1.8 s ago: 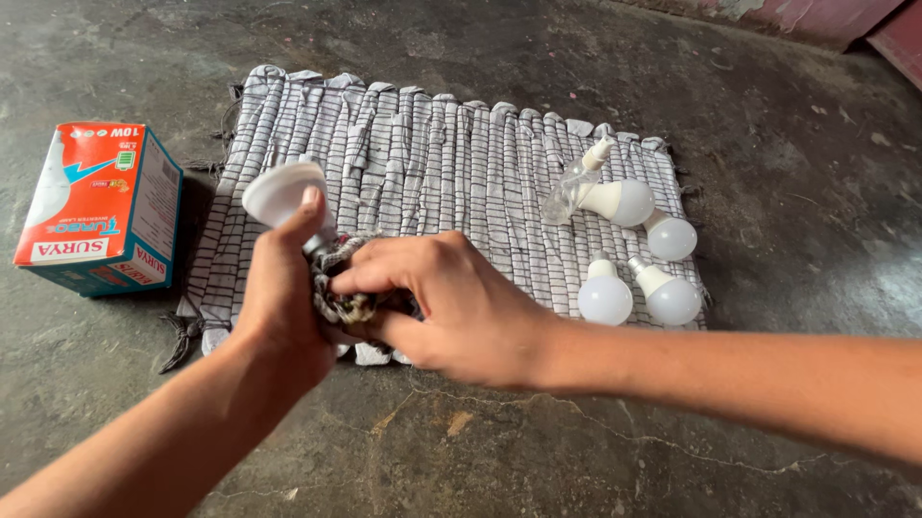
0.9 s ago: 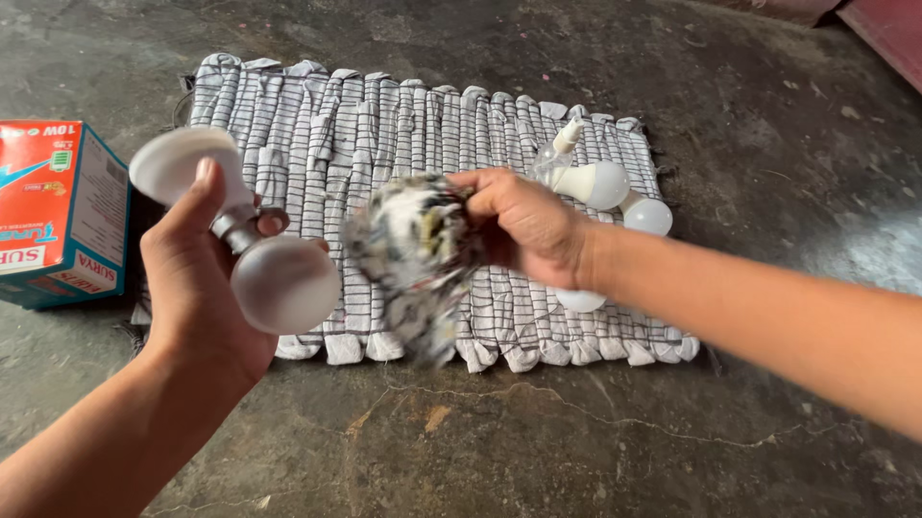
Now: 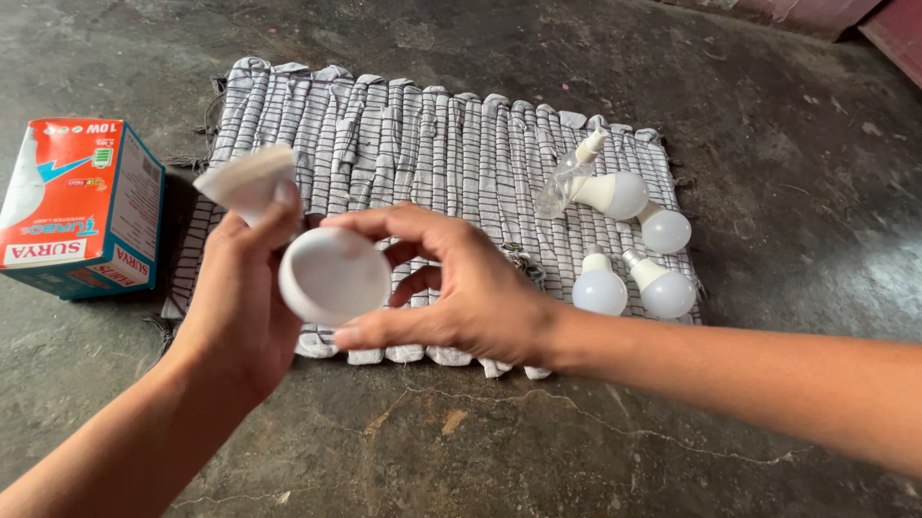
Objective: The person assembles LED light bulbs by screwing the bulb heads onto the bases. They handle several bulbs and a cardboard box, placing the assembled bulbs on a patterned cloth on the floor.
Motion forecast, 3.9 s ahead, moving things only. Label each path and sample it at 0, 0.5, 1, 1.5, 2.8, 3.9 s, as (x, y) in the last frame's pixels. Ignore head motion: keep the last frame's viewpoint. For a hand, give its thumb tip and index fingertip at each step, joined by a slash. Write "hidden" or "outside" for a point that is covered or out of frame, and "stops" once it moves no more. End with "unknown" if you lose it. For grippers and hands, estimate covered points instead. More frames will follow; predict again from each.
white LED bulb body with metal cap: (256, 187) (284, 272) (321, 288) (322, 301) (279, 210) hidden
frosted white bulb dome: (334, 275) (474, 195) (375, 260) (364, 282) (276, 185) (275, 176)
left hand: (282, 184)/(297, 185) (329, 309)/(323, 277) (359, 332)/(348, 288) (382, 343)/(362, 310) (304, 205)/(288, 171) (306, 222)/(312, 199)
right hand: (348, 351)/(330, 244) (472, 246)/(462, 158) (371, 339)/(305, 210) (354, 358)/(303, 251) (253, 210)/(237, 157) (250, 194)/(251, 155)

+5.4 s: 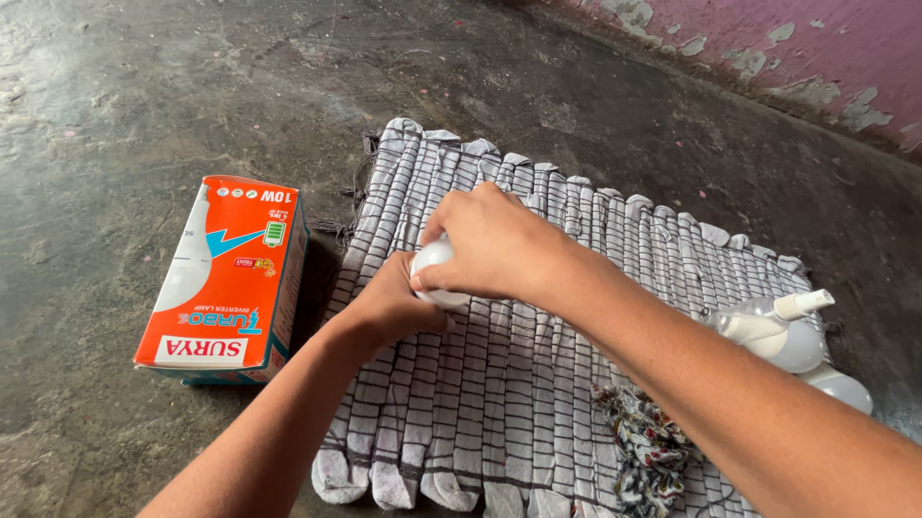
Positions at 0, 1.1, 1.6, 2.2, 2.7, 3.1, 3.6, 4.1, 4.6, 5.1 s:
frosted white bulb dome: (436, 270) (435, 269) (432, 270) (446, 269) (444, 283) (442, 281) (448, 286) (434, 282) (438, 286) (442, 291)
left hand: (448, 321)/(456, 295) (442, 322)/(451, 294) (437, 326)/(447, 292) (458, 309)/(457, 271) (448, 335)/(460, 300) (444, 331)/(456, 298) (449, 331)/(461, 296) (441, 324)/(453, 303) (446, 326)/(457, 296) (452, 326)/(462, 291)
right hand: (423, 283)/(432, 248) (428, 290)/(422, 247) (426, 291)/(417, 249) (413, 254)/(450, 246) (437, 311)/(426, 260) (427, 299)/(433, 251) (459, 309)/(428, 259) (431, 293)/(443, 253) (447, 307)/(428, 255) (450, 317)/(426, 263)

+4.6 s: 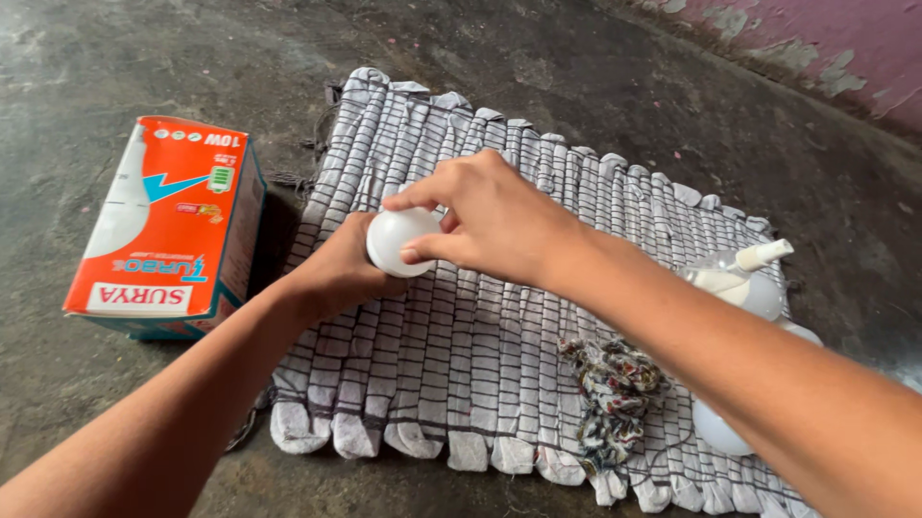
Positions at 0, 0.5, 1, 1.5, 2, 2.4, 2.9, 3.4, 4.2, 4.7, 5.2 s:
multicolored cleaning rag: (614, 400) (614, 400) (614, 400) (631, 377) (694, 307) (557, 284) (557, 378) (553, 421) stops
white LED bulb body with metal cap: hidden hidden hidden (428, 285) (495, 324) (490, 340) (469, 303) (450, 240) (530, 317) (667, 285) (587, 320)
frosted white bulb dome: (403, 240) (407, 245) (394, 230) (449, 258) (521, 312) (515, 333) (469, 246) (442, 172) (526, 257) (660, 234) (574, 280)
orange and teal Surya bulb box: (167, 226) (167, 226) (167, 226) (167, 226) (167, 226) (167, 226) (167, 226) (167, 226) (250, 102) (462, 265) (445, 325)
left hand: (413, 282)/(425, 253) (419, 282)/(431, 248) (421, 271)/(413, 249) (464, 331)/(438, 266) (519, 379)/(526, 303) (503, 373)/(526, 323) (504, 270)/(485, 264) (390, 201)/(395, 221) (162, 186)/(231, 164) (437, 392)/(408, 250) (502, 438)/(488, 299)
right hand: (411, 260)/(391, 207) (414, 269)/(388, 214) (427, 281)/(457, 190) (606, 395)/(605, 354) (602, 295)/(589, 258) (543, 265)/(525, 292) (550, 303)/(557, 286) (489, 181)/(441, 168) (582, 247)/(525, 204) (627, 330)/(631, 174) (539, 340)/(556, 230)

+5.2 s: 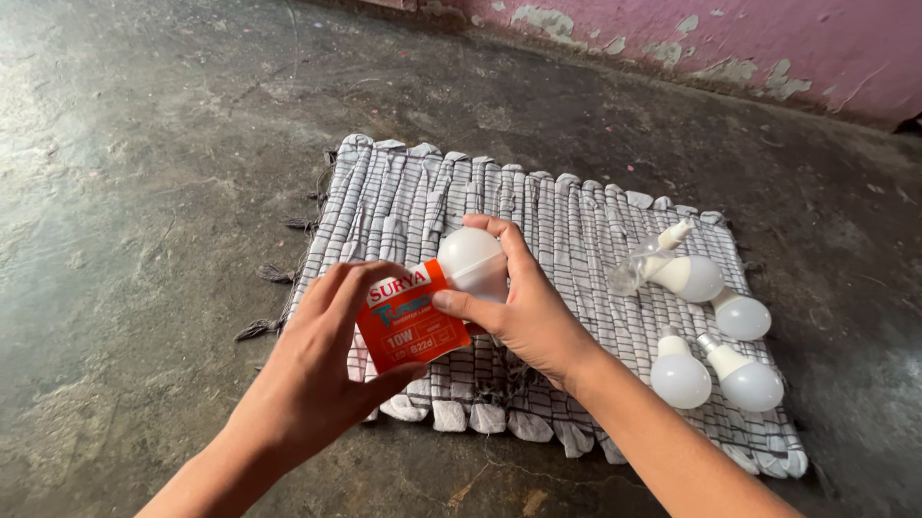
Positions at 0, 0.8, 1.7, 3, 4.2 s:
white LED bulb body with metal cap: (486, 285) (454, 289) (469, 274) hidden hidden
frosted white bulb dome: (471, 256) (440, 255) (464, 245) (450, 212) (478, 204)
orange and teal Surya bulb box: (409, 319) (381, 290) (401, 299) (423, 267) (413, 271)
left hand: (420, 374)/(399, 273) (378, 347)/(343, 231) (381, 244)/(402, 215) (413, 297)/(366, 276) (373, 269)/(390, 236)
right hand: (438, 298)/(463, 224) (400, 325)/(435, 219) (435, 299)/(471, 219) (430, 261)/(437, 177) (439, 317)/(465, 191)

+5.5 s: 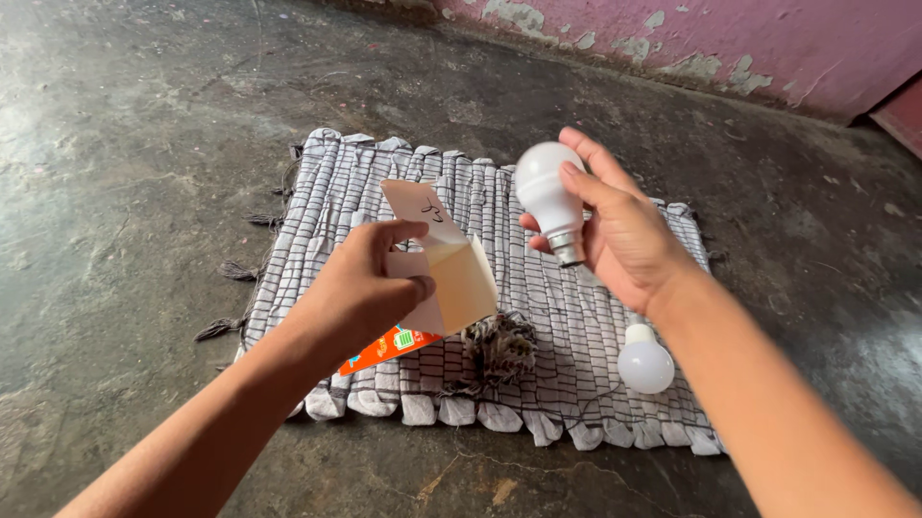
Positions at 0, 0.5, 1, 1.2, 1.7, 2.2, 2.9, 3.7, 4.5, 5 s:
white LED bulb body with metal cap: (559, 220) (484, 270) (443, 273) (425, 274) (399, 292) (385, 296) hidden hidden hidden hidden
frosted white bulb dome: (549, 171) (459, 227) (421, 267) hidden hidden hidden hidden hidden hidden hidden
orange and teal Surya bulb box: (425, 288) (416, 294) (392, 300) (383, 300) (374, 289) (363, 284) (365, 289) (378, 305) stops
left hand: (428, 283)/(421, 229) (430, 293)/(430, 242) (404, 309)/(410, 246) (389, 310)/(398, 250) (349, 294)/(326, 222) (345, 288)/(325, 230) (359, 263)/(331, 244) (385, 230)/(385, 228) (368, 280)/(374, 240) (375, 302)/(377, 243)
right hand: (568, 163)/(561, 138) (456, 228)/(464, 208) (440, 293)/(426, 238) (441, 292)/(431, 247) (398, 293)/(396, 275) (397, 291)/(380, 277) (406, 283)/(393, 273) (420, 274)/(410, 270) (416, 282)/(419, 241) (418, 305)/(408, 286)

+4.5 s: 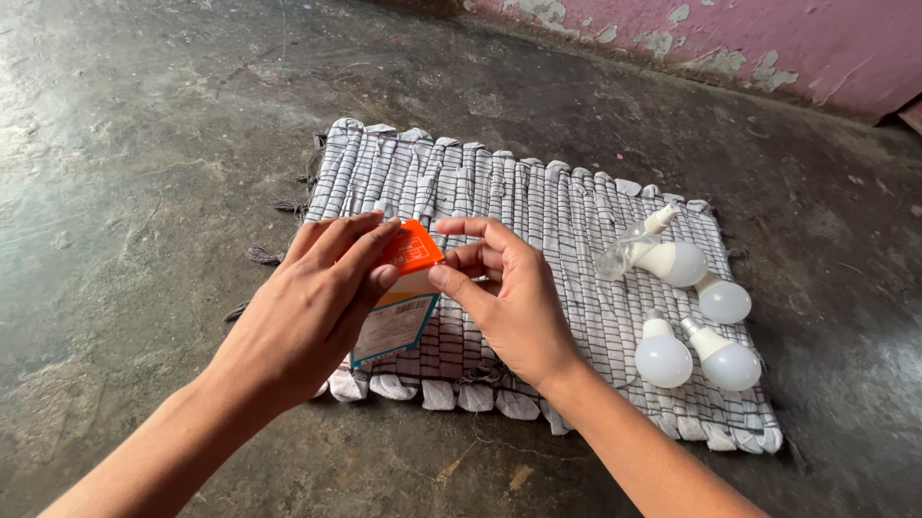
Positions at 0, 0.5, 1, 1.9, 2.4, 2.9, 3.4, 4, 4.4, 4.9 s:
multicolored cleaning rag: (487, 370) (487, 370) (487, 370) (487, 370) (487, 370) (487, 370) (487, 370) (540, 324) (374, 274) (401, 237)
orange and teal Surya bulb box: (398, 292) (397, 295) (396, 295) (354, 270) (219, 234) (155, 244) (208, 248) (370, 282) (373, 341) (315, 291)
left hand: (387, 269)/(391, 229) (392, 291)/(394, 232) (393, 286)/(395, 230) (307, 221)/(275, 167) (223, 226)/(241, 245) (171, 252)/(101, 238) (215, 263)/(159, 242) (356, 267)/(355, 288) (340, 300)/(378, 314) (239, 266)/(314, 267)
right hand: (433, 273)/(436, 232) (434, 295)/(424, 276) (428, 291)/(424, 269) (386, 310)/(425, 203) (234, 245)/(277, 244) (237, 244)/(256, 235) (361, 350)/(368, 301) (534, 329)/(520, 293) (397, 313)/(333, 271) (469, 245)/(436, 218)

